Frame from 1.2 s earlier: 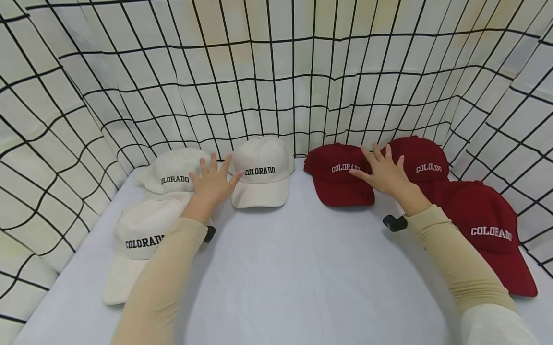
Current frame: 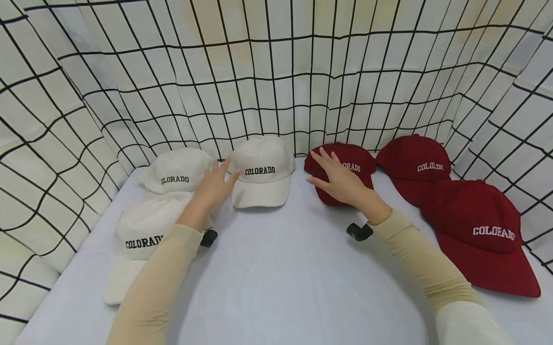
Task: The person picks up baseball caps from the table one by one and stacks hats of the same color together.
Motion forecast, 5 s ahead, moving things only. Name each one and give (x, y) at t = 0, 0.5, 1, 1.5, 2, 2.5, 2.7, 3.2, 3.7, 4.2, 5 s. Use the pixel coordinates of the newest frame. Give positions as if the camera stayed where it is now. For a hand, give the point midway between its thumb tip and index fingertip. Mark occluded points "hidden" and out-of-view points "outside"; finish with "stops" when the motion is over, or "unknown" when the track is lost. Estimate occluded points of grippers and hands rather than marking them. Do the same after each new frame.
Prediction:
left hand: (224, 163) (216, 161) (216, 170) (219, 179) (221, 186) (224, 191) (224, 191) (224, 191) (224, 191) (225, 188) (227, 186)
right hand: (299, 167) (288, 165) (283, 171) (277, 179) (275, 186) (275, 187) (275, 187) (275, 187) (271, 188) (275, 181) (277, 177)

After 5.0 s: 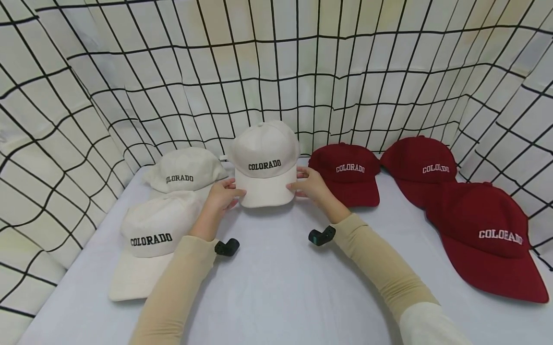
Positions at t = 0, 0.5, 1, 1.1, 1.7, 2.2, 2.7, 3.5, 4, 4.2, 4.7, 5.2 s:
white Colorado baseball cap: (264, 165) (267, 166) (268, 169) (269, 171) (271, 181) (272, 186) (269, 196) (270, 207) (271, 215) (272, 219) (273, 231) (273, 236)
left hand: (231, 185) (232, 186) (232, 189) (232, 189) (233, 196) (232, 199) (230, 206) (229, 208) (230, 215) (230, 220) (229, 230) (228, 237)
right hand: (281, 177) (284, 179) (287, 182) (287, 183) (290, 192) (291, 197) (290, 205) (294, 215) (294, 221) (295, 224) (299, 232) (299, 234)

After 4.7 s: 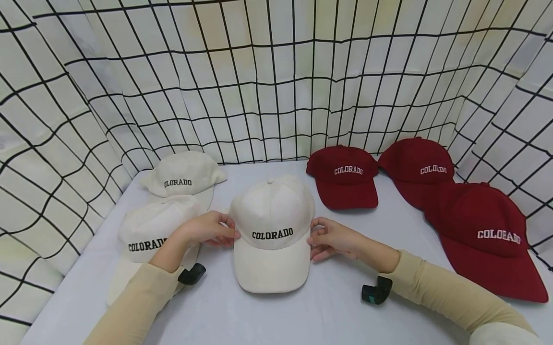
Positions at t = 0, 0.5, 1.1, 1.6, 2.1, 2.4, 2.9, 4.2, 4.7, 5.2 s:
left hand: (228, 234) (227, 240) (227, 242) (228, 242) (228, 242) (227, 237) (219, 220) (117, 200) (105, 217) (104, 231)
right hand: (298, 234) (298, 237) (299, 239) (302, 240) (304, 238) (305, 236) (296, 234) (227, 248) (202, 251) (193, 242)

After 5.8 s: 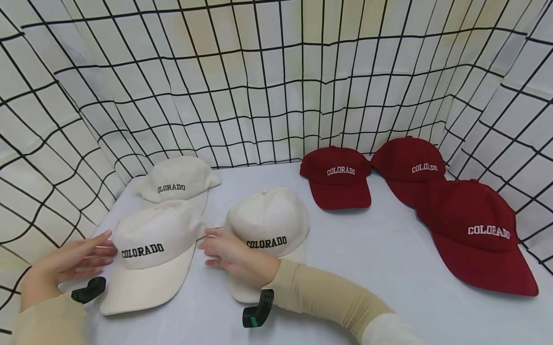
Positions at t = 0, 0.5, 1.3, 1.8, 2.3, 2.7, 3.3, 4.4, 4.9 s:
white Colorado baseball cap: (151, 254) (153, 254) (154, 256) (156, 255) (152, 245) (150, 234) (159, 209) (186, 184) (208, 179)
left hand: (106, 242) (107, 248) (110, 250) (106, 248) (101, 242) (102, 231) (105, 208) (134, 184) (158, 182)
right hand: (191, 238) (187, 237) (181, 241) (183, 239) (184, 228) (186, 217) (199, 196) (232, 173) (249, 168)

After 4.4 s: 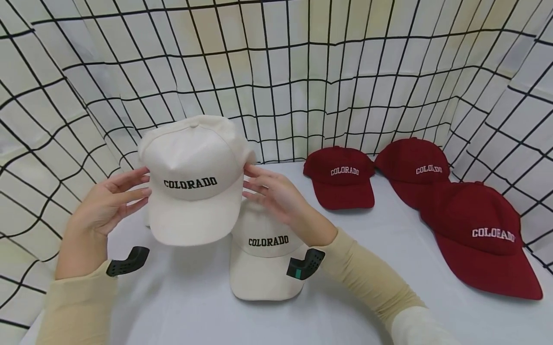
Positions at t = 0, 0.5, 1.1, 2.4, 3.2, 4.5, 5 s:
white Colorado baseball cap: (194, 181) (216, 177) (236, 173) (264, 178) (267, 186) (271, 195) (272, 199)
left hand: (141, 181) (164, 179) (183, 175) (214, 182) (219, 194) (224, 203) (223, 205)
right hand: (237, 172) (254, 167) (271, 166) (295, 174) (294, 185) (300, 199) (302, 205)

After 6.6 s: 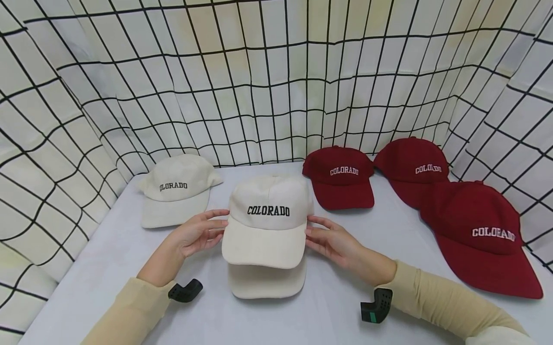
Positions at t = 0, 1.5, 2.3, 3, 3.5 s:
white Colorado baseball cap: (268, 218) (268, 232) (269, 236) stops
left hand: (220, 217) (221, 232) (222, 235) stops
right hand: (297, 222) (296, 229) (296, 232) stops

